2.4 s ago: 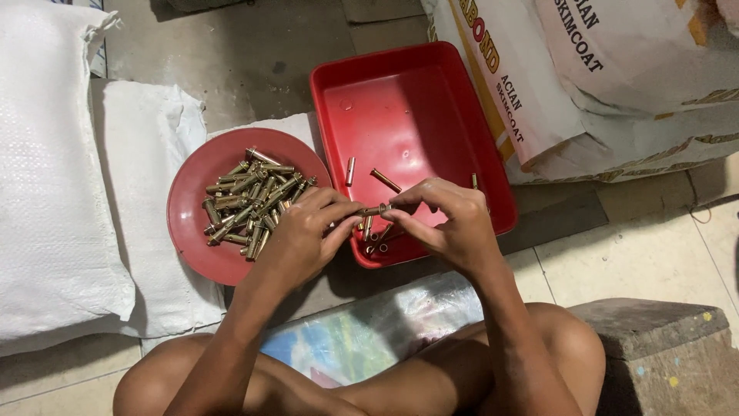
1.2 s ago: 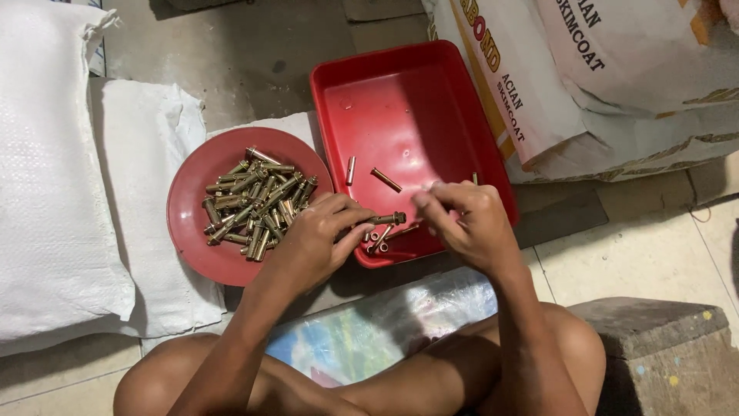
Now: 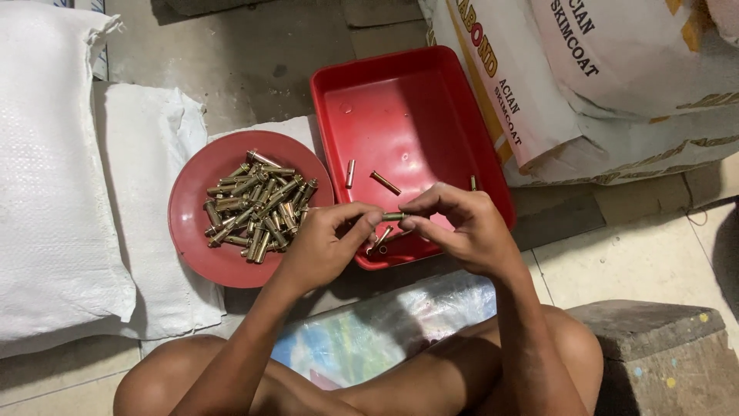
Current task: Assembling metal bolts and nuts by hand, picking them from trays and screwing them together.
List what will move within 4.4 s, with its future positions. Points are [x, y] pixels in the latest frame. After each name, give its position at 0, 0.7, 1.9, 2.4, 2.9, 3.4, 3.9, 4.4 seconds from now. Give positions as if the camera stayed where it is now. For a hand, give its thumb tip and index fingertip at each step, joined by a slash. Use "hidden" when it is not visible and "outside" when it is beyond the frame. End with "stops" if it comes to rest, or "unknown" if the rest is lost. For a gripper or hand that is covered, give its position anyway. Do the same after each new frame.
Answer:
brass anchor bolt with nut: [389, 216] [388, 220] [390, 222] [394, 228] [383, 219] [334, 187] [294, 190] [270, 215]
left hand: [376, 222]/[386, 226] [386, 230]/[389, 219] [386, 233]/[392, 229] [390, 234]/[391, 225] [373, 230]/[370, 222] [307, 187]/[317, 190] [261, 190]/[259, 180] [296, 181]/[295, 170]
right hand: [406, 224]/[402, 214] [411, 218]/[406, 221] [410, 232]/[404, 209] [413, 220]/[410, 218] [397, 228]/[393, 216] [339, 198]/[337, 177] [315, 183]/[308, 158] [434, 201]/[432, 179]

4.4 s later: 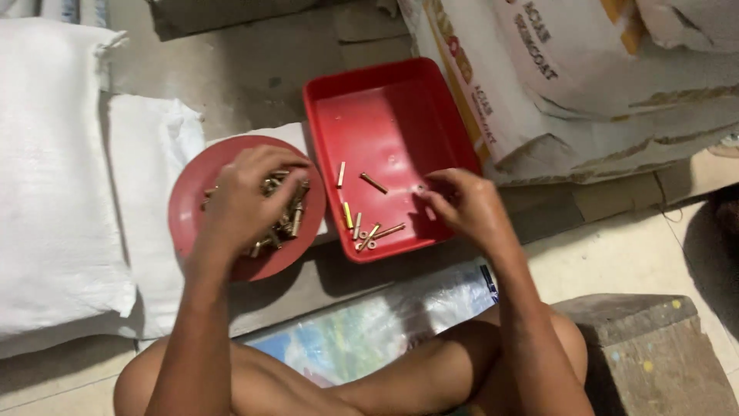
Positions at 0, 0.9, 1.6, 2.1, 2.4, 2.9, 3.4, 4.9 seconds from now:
brass anchor bolt with nut: [276, 213] [244, 249] stops
brass threaded bolt: [389, 231] [390, 228] [443, 195] [452, 199] [447, 198] [429, 189] [401, 197] [395, 213]
brass anchor sleeve: [357, 225] [357, 225] [357, 225] [368, 221] [376, 218] [390, 213] [366, 199] [383, 215]
left hand: [303, 177]/[302, 168] [265, 211]/[256, 181] [379, 194]/[380, 187] [383, 229]/[366, 216] [383, 235]/[371, 225] [393, 225]/[390, 215] [359, 193]/[363, 180] [385, 217]/[385, 202]
right hand: [429, 203]/[428, 183] [400, 236]/[402, 228] [448, 196]/[445, 188] [457, 196]/[454, 186] [452, 197]/[448, 188] [441, 187]/[434, 180] [421, 203]/[418, 195] [387, 223]/[385, 198]

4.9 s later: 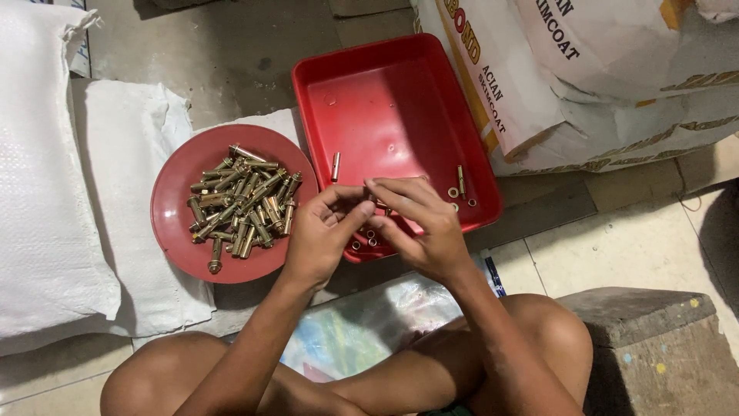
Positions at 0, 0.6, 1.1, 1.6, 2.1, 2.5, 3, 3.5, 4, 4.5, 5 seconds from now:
brass threaded bolt: [380, 206] [371, 205] [370, 203] [367, 205] [378, 207] [389, 212] [382, 218] [366, 212] [355, 210] [373, 215] [419, 282]
brass anchor sleeve: [368, 205] [367, 213] [366, 203] [374, 204] [379, 207] [387, 214] [377, 222] [363, 216] [350, 213] [369, 217] [413, 284]
left hand: [370, 208]/[370, 191] [361, 200]/[361, 181] [367, 206]/[362, 209] [360, 201]/[359, 197] [363, 212]/[387, 185] [376, 227]/[389, 236] [382, 234]/[391, 231] [371, 225]/[378, 221] [352, 224]/[356, 212] [371, 236]/[378, 226] [409, 295]/[412, 286]
right hand: [371, 217]/[367, 188] [364, 226]/[359, 190] [377, 208]/[372, 197] [384, 211]/[379, 198] [376, 211]/[374, 199] [398, 205]/[384, 195] [419, 228]/[417, 219] [440, 227]/[444, 221] [466, 212]/[466, 204] [451, 201]/[454, 187] [454, 203]/[456, 193]

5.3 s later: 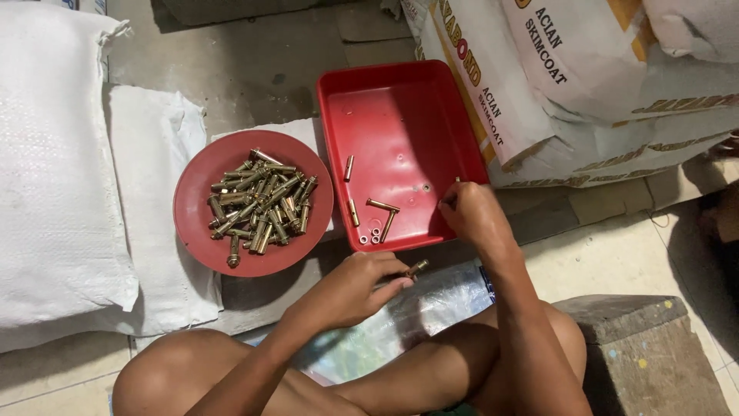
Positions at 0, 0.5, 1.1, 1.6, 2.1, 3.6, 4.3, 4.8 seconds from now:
brass threaded bolt: [412, 270] [378, 213] [376, 213] [383, 219] [386, 217] [360, 209] [372, 215] [377, 219]
brass anchor sleeve: [408, 273] [376, 216] [374, 215] [380, 221] [382, 219] [355, 210] [368, 217] [374, 221]
small metal washer: hidden [426, 204] [414, 216] [403, 205] [401, 205] [367, 205] [379, 212] [384, 216]
small metal hex nut: [375, 232] hidden hidden hidden hidden [374, 237] [383, 211] [390, 215]
left hand: [403, 283]/[408, 279] [380, 230]/[384, 230] [376, 228]/[380, 220] [375, 232]/[380, 221] [376, 231]/[382, 222] [352, 220]/[360, 208] [362, 229]/[367, 219] [366, 232]/[374, 223]
right hand: [443, 209]/[444, 203] [427, 210]/[431, 204] [419, 228]/[422, 216] [407, 214]/[405, 204] [406, 214]/[406, 196] [380, 240]/[382, 231] [387, 217]/[385, 205] [396, 223]/[389, 216]

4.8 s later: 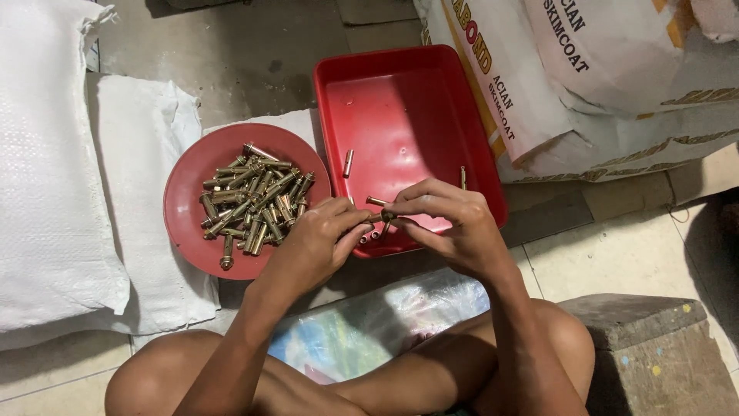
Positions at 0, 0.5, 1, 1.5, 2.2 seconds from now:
right hand: [398, 222]/[390, 215] [395, 222]/[395, 200] [400, 226]/[399, 219] [409, 208]/[420, 225] [394, 227]/[389, 210]

